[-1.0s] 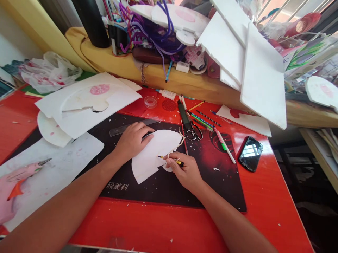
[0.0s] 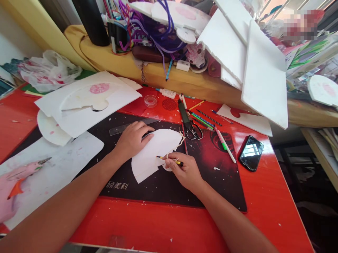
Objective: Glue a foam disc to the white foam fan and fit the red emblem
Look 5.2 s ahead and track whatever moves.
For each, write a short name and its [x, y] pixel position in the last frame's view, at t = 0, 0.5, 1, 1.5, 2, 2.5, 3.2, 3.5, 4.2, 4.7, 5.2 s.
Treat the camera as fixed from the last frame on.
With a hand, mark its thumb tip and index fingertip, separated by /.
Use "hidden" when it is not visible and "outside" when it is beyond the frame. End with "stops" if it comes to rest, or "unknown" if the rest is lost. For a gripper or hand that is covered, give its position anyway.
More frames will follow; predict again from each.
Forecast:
white foam fan: [154, 151] [154, 151] [154, 152] [154, 151] [154, 152] [154, 152] [154, 151] [154, 151] [154, 151] [153, 156] [150, 158]
yellow and black pencil: [170, 160] [170, 161] [170, 161] [170, 161] [170, 163] [170, 164] [171, 165] [171, 165] [170, 163] [182, 154] [185, 152]
right hand: [166, 158]/[165, 167] [166, 159]/[166, 167] [166, 159]/[166, 169] [166, 159]/[166, 168] [166, 160]/[167, 171] [165, 161]/[167, 172] [165, 161]/[166, 173] [165, 161]/[166, 172] [166, 160]/[167, 171] [183, 147]/[176, 153] [185, 146]/[178, 151]

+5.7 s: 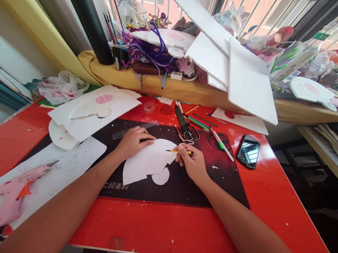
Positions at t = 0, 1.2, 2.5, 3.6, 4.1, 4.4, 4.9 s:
yellow and black pencil: [180, 152] [190, 132] [184, 131] [181, 134] stops
left hand: [154, 140]/[155, 139] [153, 138]/[154, 140] [151, 137]/[152, 140] [161, 114]/[162, 112] [165, 114]/[166, 108] [167, 114]/[167, 110] [167, 112]/[163, 114]
right hand: [179, 145]/[174, 151] [193, 122]/[187, 129] [182, 137]/[178, 137] [185, 137]/[181, 141] stops

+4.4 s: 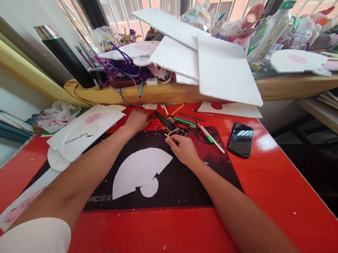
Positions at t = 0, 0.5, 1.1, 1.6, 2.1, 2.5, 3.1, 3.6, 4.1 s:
round red emblem: [150, 117] [148, 119] [142, 116] [137, 166] [138, 171] [140, 168] [143, 164] stops
left hand: [153, 119]/[153, 116] [152, 118]/[149, 120] [137, 113]/[138, 114] [137, 153]/[140, 156] [140, 156]/[143, 160] [143, 152]/[146, 152] [134, 191]/[133, 156] [159, 155]/[160, 136] [252, 151]/[243, 129]

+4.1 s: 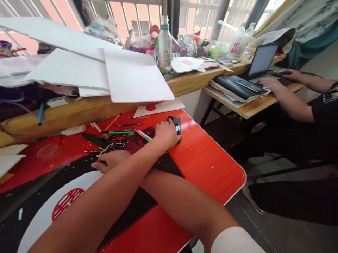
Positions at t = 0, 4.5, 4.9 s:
left hand: [182, 136]/[172, 120] [35, 222]/[39, 223] [47, 221]/[55, 211]
right hand: [90, 165]/[101, 167] [97, 166]/[102, 167] [99, 166]/[102, 169]

